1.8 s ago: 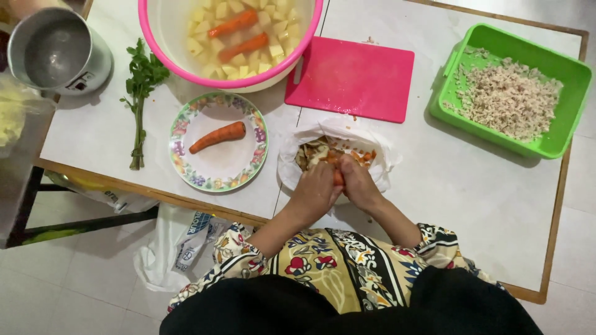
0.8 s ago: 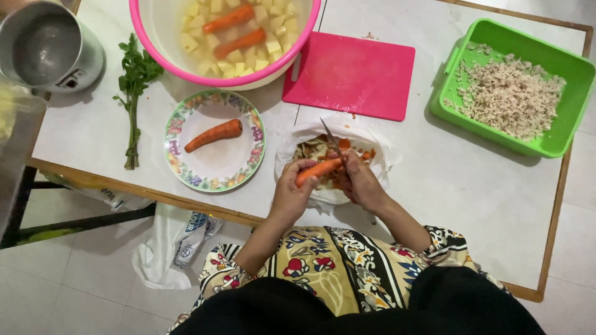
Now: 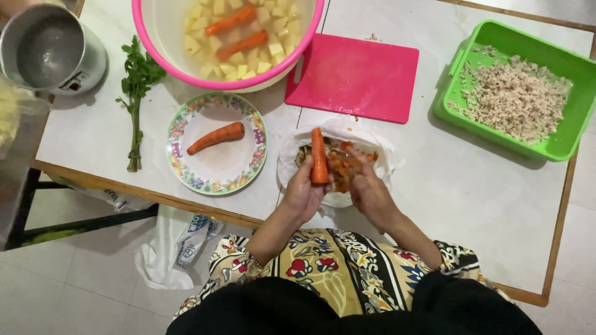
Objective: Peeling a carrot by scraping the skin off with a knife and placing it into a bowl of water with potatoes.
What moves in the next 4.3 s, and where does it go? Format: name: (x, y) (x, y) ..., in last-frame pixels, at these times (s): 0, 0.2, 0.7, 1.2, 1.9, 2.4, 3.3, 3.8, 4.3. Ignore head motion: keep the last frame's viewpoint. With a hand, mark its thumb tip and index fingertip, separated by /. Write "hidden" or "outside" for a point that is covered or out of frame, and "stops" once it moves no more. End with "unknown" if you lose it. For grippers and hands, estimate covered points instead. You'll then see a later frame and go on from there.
orange carrot: (319, 156) (322, 150) (337, 157) (346, 161) (335, 162) (336, 164) (335, 161) (334, 168) (334, 185)
kitchen knife: (352, 169) (324, 187) (337, 169) (340, 170) (329, 172) (331, 164) (325, 173) (330, 171) (333, 152)
left hand: (311, 155)/(328, 156) (310, 148)/(334, 147) (335, 155)/(344, 139) (346, 172)/(361, 156) (317, 155)/(325, 137) (323, 156)/(337, 147) (326, 154)/(345, 158) (324, 164)/(334, 151) (326, 172)/(339, 167)
right hand: (356, 176)/(348, 150) (338, 199)/(333, 164) (339, 178)/(344, 149) (332, 196)/(340, 152) (326, 181)/(339, 138) (333, 173)/(346, 130) (329, 184)/(342, 136) (330, 182)/(342, 137) (332, 161)/(338, 157)

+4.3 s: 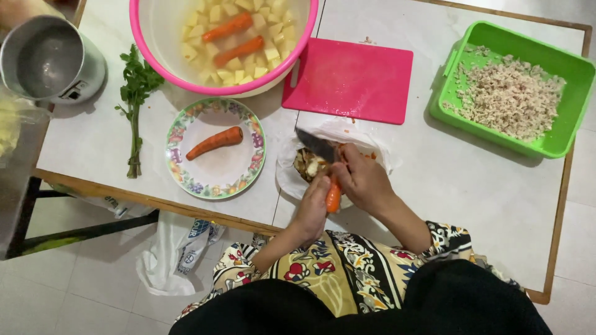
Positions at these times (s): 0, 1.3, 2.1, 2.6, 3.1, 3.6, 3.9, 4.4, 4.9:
orange carrot: (334, 188) (333, 173) (321, 161) (322, 159) (319, 159) (322, 160) (326, 162) stops
kitchen knife: (332, 155) (326, 176) (323, 201) (326, 199) (323, 191) (324, 196) (327, 189) (323, 192) (327, 195)
left hand: (326, 175)/(339, 170) (329, 170)/(341, 158) (313, 154)/(330, 149) (311, 159)/(321, 144) (309, 156)/(310, 136) (310, 156)/(314, 134) (319, 158)/(324, 137) stops
right hand: (332, 164)/(338, 160) (328, 188)/(339, 142) (330, 209)/(332, 165) (322, 208)/(330, 158) (321, 201)/(330, 168) (326, 203)/(331, 169) (327, 196)/(332, 165) (323, 202)/(331, 162) (327, 203)/(332, 165)

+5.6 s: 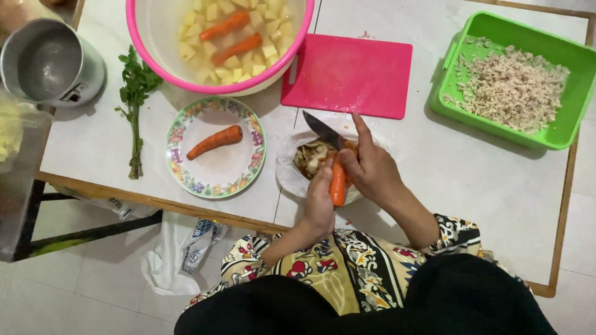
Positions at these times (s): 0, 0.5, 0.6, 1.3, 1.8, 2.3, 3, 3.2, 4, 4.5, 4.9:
orange carrot: (339, 179) (337, 188) (339, 184) (339, 181) (335, 179) (320, 153) (331, 159) (339, 179) (318, 156) (329, 172) (328, 173)
kitchen knife: (339, 142) (329, 155) (334, 147) (337, 149) (332, 147) (323, 187) (327, 174) (335, 139) (324, 190) (325, 158) (336, 142)
left hand: (327, 166)/(342, 153) (331, 174)/(341, 173) (330, 180)/(341, 176) (332, 167)/(344, 158) (329, 163)/(341, 158) (304, 146)/(320, 135) (321, 155)/(332, 138) (330, 167)/(342, 151) (309, 149)/(326, 156) (326, 170)/(337, 170) (322, 159)/(336, 154)
right hand: (341, 152)/(356, 111) (329, 164)/(335, 148) (332, 155)/(342, 157) (338, 158)/(352, 116) (332, 152)/(329, 133) (328, 191)/(334, 149) (324, 182)/(339, 134) (334, 150)/(336, 134) (327, 198)/(334, 152) (326, 166)/(330, 142) (339, 147)/(333, 133)

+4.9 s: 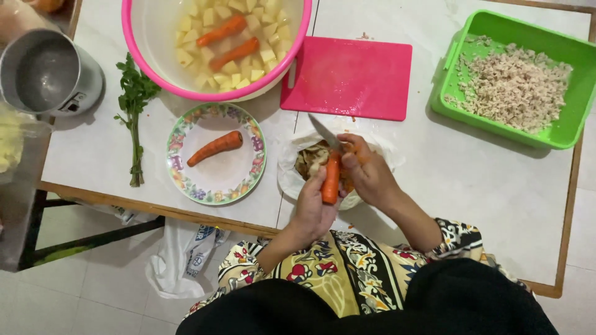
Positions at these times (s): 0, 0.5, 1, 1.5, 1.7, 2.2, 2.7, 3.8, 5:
orange carrot: (331, 179) (338, 188) (342, 189) (334, 171) (342, 190) (329, 186) (333, 177) (332, 189) (333, 173)
kitchen knife: (338, 147) (336, 156) (340, 147) (332, 190) (339, 153) (335, 157) (328, 175) (330, 155) (361, 156)
left hand: (324, 165)/(338, 159) (329, 172)/(345, 157) (335, 180)/(342, 165) (324, 165)/(337, 149) (334, 175)/(348, 172) (324, 171)/(334, 163) (334, 178)/(344, 165) (328, 173)/(341, 164) (318, 193)/(326, 164)
right hand: (341, 153)/(334, 138) (336, 166)/(345, 129) (339, 151)/(340, 154) (337, 197)/(343, 154) (344, 161)/(342, 133) (337, 163)/(333, 152) (328, 184)/(337, 140) (329, 168)/(333, 139) (350, 159)/(340, 161)

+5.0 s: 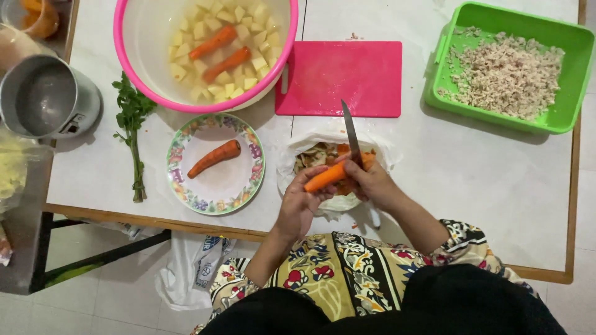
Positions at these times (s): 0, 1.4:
kitchen knife: (357, 156) (322, 176)
left hand: (317, 196)/(322, 166) (319, 176)/(325, 163)
right hand: (346, 160)/(336, 162) (327, 184)/(329, 159)

